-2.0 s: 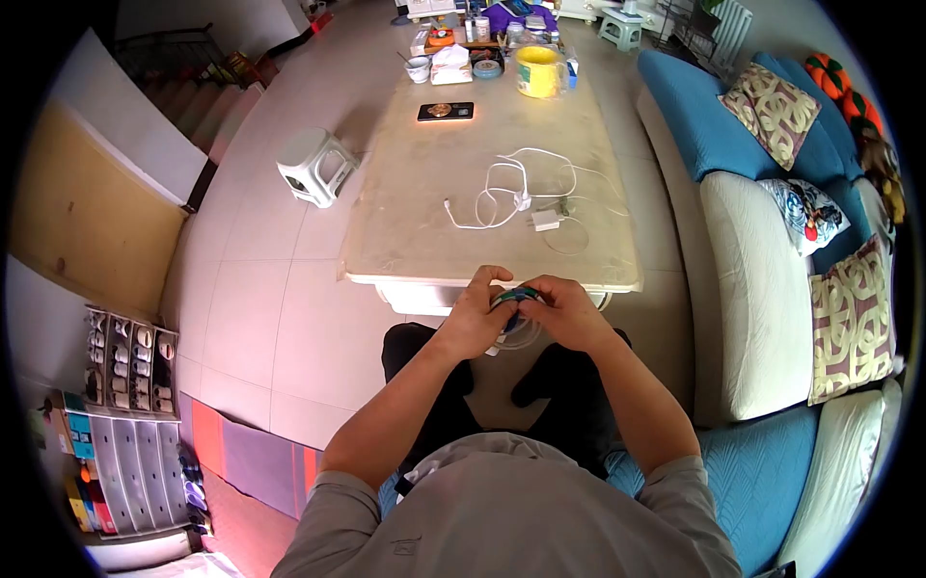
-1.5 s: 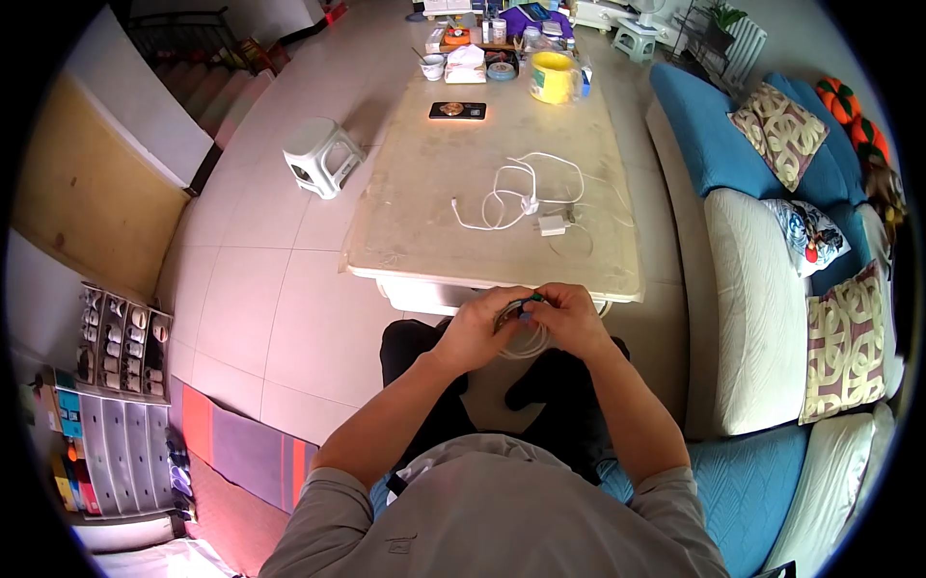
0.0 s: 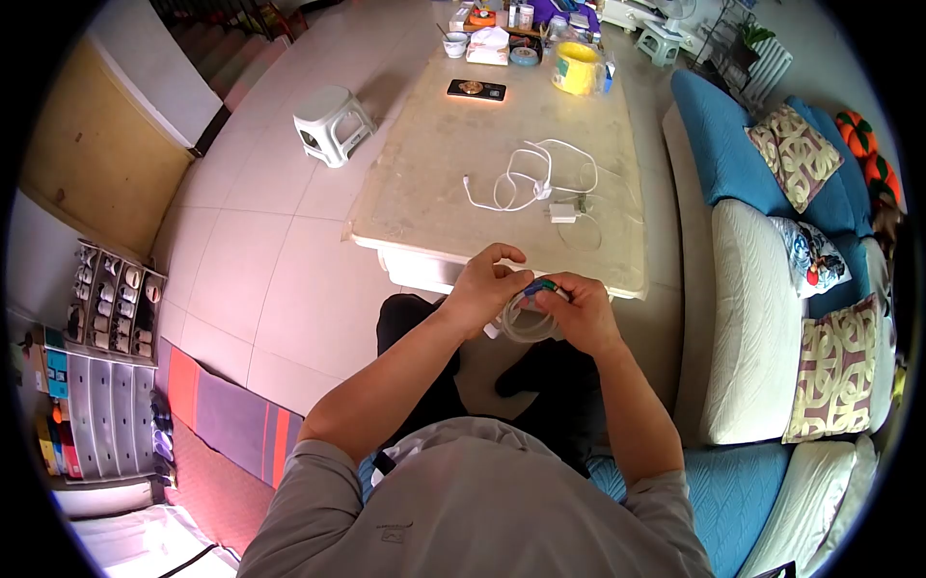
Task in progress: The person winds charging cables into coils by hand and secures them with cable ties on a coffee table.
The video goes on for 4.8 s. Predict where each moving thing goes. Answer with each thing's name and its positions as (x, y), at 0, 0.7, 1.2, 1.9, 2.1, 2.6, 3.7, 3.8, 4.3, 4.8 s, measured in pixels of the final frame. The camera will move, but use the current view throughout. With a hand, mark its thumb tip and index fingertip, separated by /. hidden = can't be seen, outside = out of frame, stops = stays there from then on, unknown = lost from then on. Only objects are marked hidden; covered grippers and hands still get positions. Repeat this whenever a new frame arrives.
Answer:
white charger with coiled cable and blue-green tie: (524, 315) (524, 321) (513, 279) (517, 291) (517, 288) (520, 286) (512, 277) (515, 276) (515, 264) (524, 269)
left hand: (526, 271)/(527, 268) (525, 302)/(525, 313) (485, 247)/(497, 251) (499, 279)/(502, 269) (496, 275)/(499, 262) (509, 276)/(513, 270) (495, 268)/(505, 249) (498, 266)/(505, 250) (503, 257)/(508, 242) (505, 257)/(512, 243)
right hand: (541, 295)/(534, 290) (535, 299)/(535, 290) (534, 311)/(511, 311) (518, 303)/(528, 284) (528, 293)/(537, 274) (528, 292)/(536, 267) (516, 281)/(529, 241) (511, 285)/(535, 238) (520, 281)/(534, 248) (526, 275)/(539, 254)

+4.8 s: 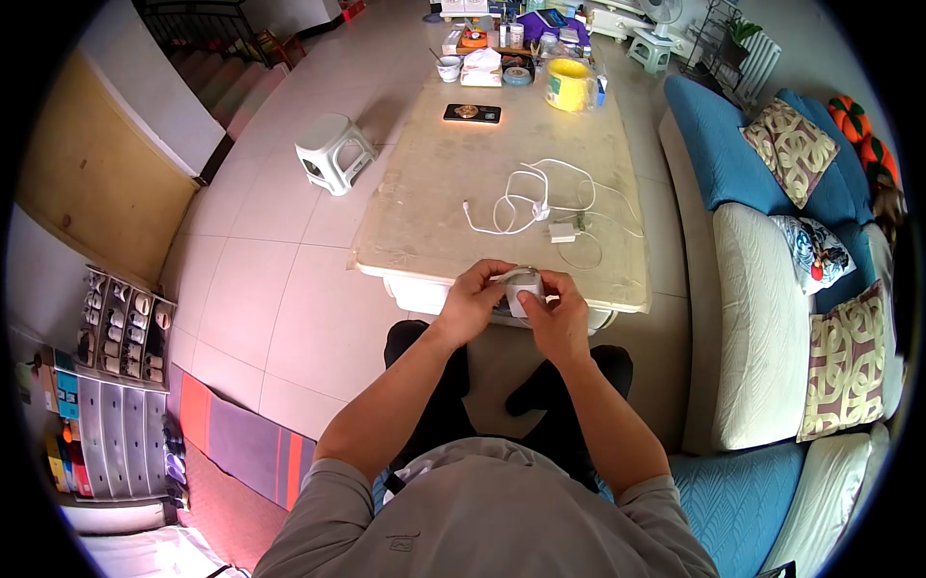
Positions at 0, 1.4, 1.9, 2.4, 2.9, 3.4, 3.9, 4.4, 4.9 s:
white charger with coiled cable and blue-green tie: (522, 292) (514, 294) (522, 289) (523, 299) (515, 295) (492, 284) (437, 244) stops
left hand: (503, 282)/(510, 268) (501, 274)/(508, 269) (505, 278)/(509, 269) (510, 284)/(513, 270) (499, 279)/(489, 255) (484, 278)/(487, 274) (433, 234)/(420, 227) (471, 260)/(469, 233) (490, 305)/(490, 277)
right hand: (524, 298)/(537, 277) (519, 302)/(525, 274) (525, 297)/(535, 265) (527, 290)/(533, 278) (526, 294)/(523, 283) (508, 290)/(510, 282) (544, 276)/(542, 274) (565, 258)/(568, 252) (561, 255)/(567, 238)

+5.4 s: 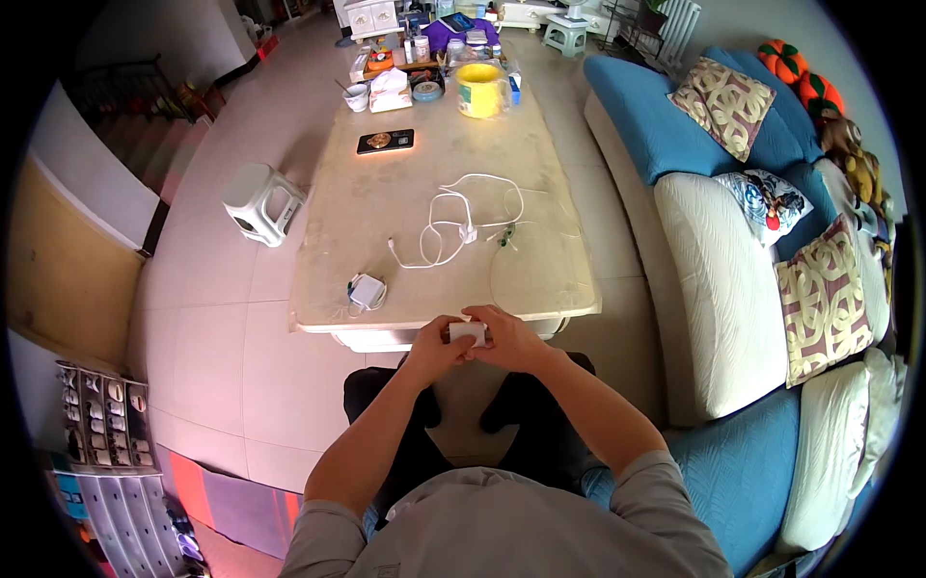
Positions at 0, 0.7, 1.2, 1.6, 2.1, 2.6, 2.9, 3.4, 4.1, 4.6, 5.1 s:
white charger with cable and green tie: (469, 331) (454, 412) (401, 396) (440, 372) (394, 343) (437, 375) (442, 388) (445, 397) (419, 372) (435, 389) (443, 408)
left hand: (470, 339)/(461, 323) (461, 412)/(474, 423) (369, 377)/(391, 385) (413, 348)/(439, 347) (340, 304)/(366, 292) (433, 340)/(453, 355) (425, 352)/(458, 356) (411, 369)/(447, 360) (373, 349)/(386, 307) (429, 344)/(454, 345) (439, 365)/(454, 367)
right hand: (473, 352)/(468, 319) (474, 350)/(477, 343) (494, 308)/(493, 307) (466, 316)/(461, 320) (480, 317)/(480, 314) (458, 336)/(462, 333) (456, 335)/(443, 328) (451, 350)/(437, 349) (466, 369)/(465, 369) (458, 378)/(462, 373) (455, 368)/(467, 368)

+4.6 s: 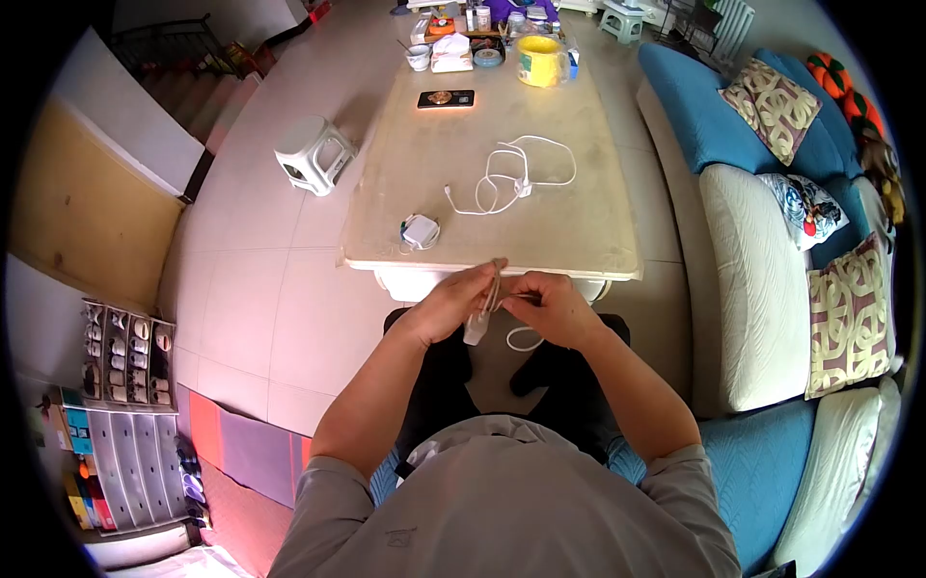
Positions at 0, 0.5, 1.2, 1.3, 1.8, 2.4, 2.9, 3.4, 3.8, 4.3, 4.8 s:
white charger with cable and green tie: (485, 314) (491, 334) (476, 280) (480, 287) (499, 340) (471, 294) (484, 265) (487, 329) (484, 307) (491, 303) (492, 306)
left hand: (488, 263)/(509, 273) (495, 285)/(506, 294) (457, 253)/(458, 223) (485, 276)/(479, 249) (492, 304)/(507, 327) (427, 254)/(437, 276) (493, 270)/(492, 243) (498, 295)/(499, 322) (459, 257)/(460, 294) (466, 250)/(455, 285) (466, 255)/(451, 291)
right hand: (510, 302)/(514, 300) (510, 291)/(521, 292) (512, 313)/(516, 316) (510, 319)/(512, 321) (530, 278)/(530, 302) (534, 270)/(535, 272) (517, 298)/(521, 294) (518, 299)/(524, 295) (527, 280)/(520, 287) (513, 290)/(509, 296) (516, 298)/(520, 295)

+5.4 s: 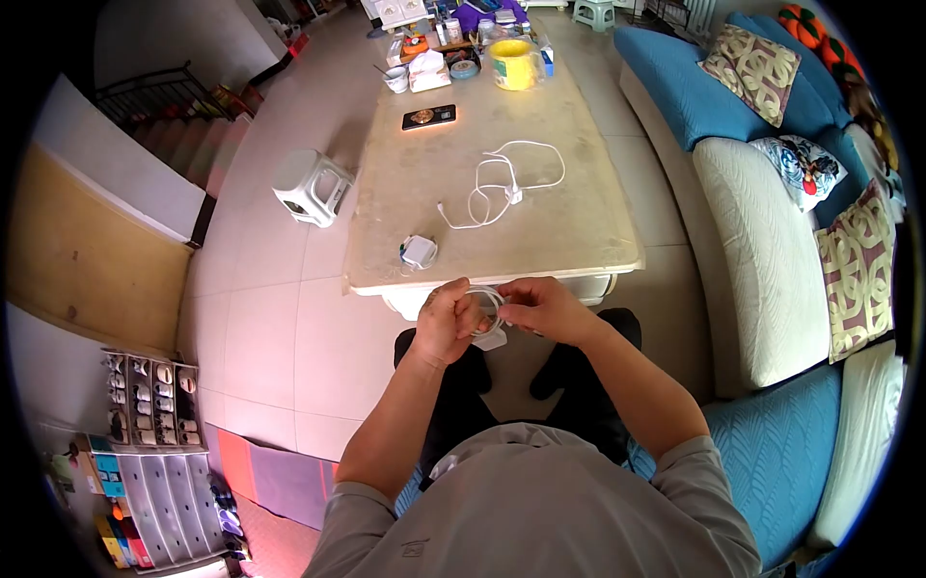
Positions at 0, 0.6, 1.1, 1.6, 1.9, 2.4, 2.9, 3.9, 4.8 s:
white charger with cable and green tie: (486, 315) (490, 309) (486, 301) (487, 306) (484, 304) (487, 311) (493, 301) (511, 331) (508, 332)
left hand: (459, 276)/(447, 312) (449, 267)/(465, 296) (455, 273)/(472, 285) (457, 272)/(476, 285) (453, 269)/(471, 286) (451, 269)/(478, 282) (464, 281)/(482, 288) (496, 351)/(499, 320) (499, 344)/(496, 333)
right hand: (501, 307)/(497, 308) (498, 300)/(507, 315) (496, 297)/(501, 305) (488, 309)/(484, 301) (486, 327)/(483, 320) (484, 335)/(481, 317) (503, 324)/(505, 302) (526, 344)/(511, 333) (522, 350)/(512, 330)

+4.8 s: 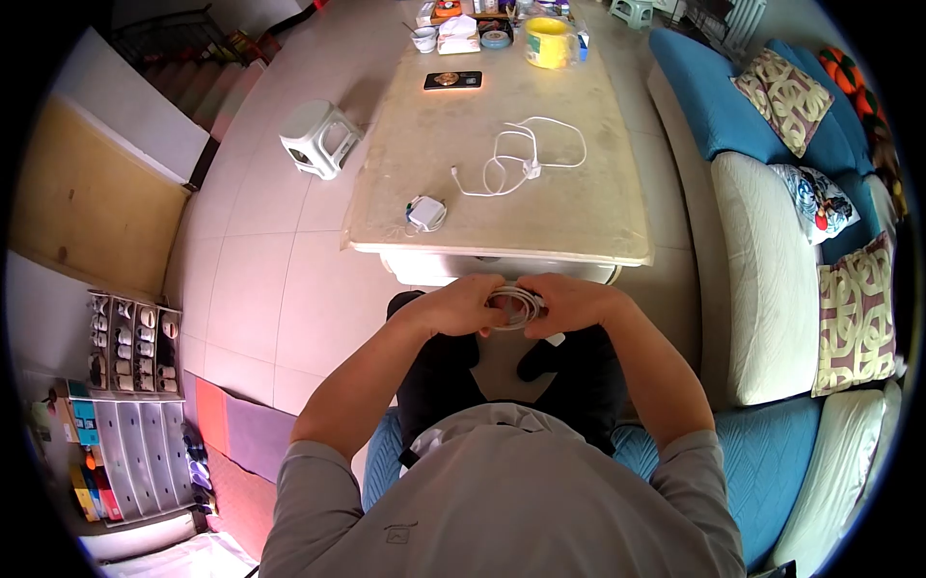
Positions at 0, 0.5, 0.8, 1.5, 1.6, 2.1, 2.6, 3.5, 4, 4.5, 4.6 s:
white charger with cable and green tie: (517, 308) (514, 301) (511, 295) (511, 316) (514, 313) (510, 311) (513, 312) (519, 305) (502, 277) (505, 268) (506, 268)
left hand: (505, 320)/(503, 307) (505, 289)/(510, 287) (495, 271)/(509, 265) (504, 288)/(510, 278) (506, 288)/(514, 279) (506, 281)/(516, 276) (508, 280)/(514, 275) (506, 267)/(519, 263) (475, 239)/(481, 236) (479, 228)/(483, 227) (480, 230)/(484, 228)
right hand: (530, 329)/(521, 307) (526, 300)/(525, 298) (526, 297)/(525, 290) (540, 291)/(538, 290) (541, 284)/(540, 282) (542, 270)/(537, 266) (542, 258)/(540, 245) (510, 310)/(504, 302) (510, 278)/(512, 280) (514, 287)/(513, 287) (510, 289)/(510, 285)

